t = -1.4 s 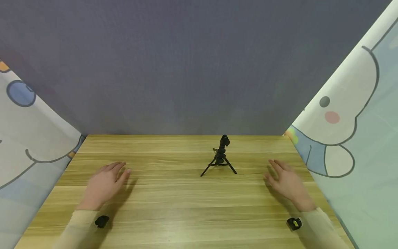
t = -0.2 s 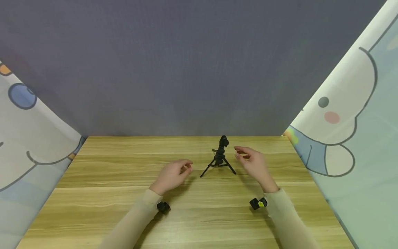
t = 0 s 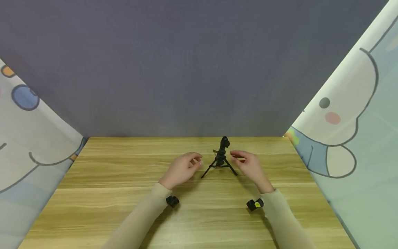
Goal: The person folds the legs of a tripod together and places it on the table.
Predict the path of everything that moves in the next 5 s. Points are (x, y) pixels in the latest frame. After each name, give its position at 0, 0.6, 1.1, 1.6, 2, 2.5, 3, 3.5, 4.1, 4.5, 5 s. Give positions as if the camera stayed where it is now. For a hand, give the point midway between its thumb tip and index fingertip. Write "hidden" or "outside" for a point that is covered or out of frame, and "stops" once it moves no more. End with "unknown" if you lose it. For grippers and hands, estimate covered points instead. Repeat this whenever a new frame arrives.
left hand: (203, 162) (215, 165) (217, 166) (217, 167) (217, 168) (216, 167) (217, 166) stops
right hand: (231, 157) (230, 145) (226, 140) stops

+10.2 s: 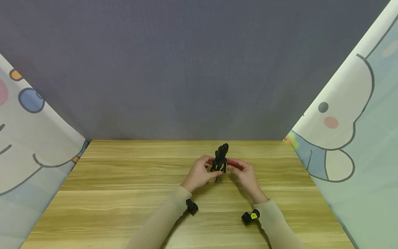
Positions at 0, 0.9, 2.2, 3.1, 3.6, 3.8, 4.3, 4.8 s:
small black tripod: (220, 162) (220, 163) (219, 163) (209, 161) (199, 162) (198, 164) (201, 166) (201, 167)
left hand: (219, 168) (219, 170) (227, 150) (204, 148) (185, 152) (181, 155) (182, 164) (182, 167)
right hand: (228, 166) (225, 172) (220, 176) (219, 174) (216, 174) (216, 173) (220, 170) (220, 168)

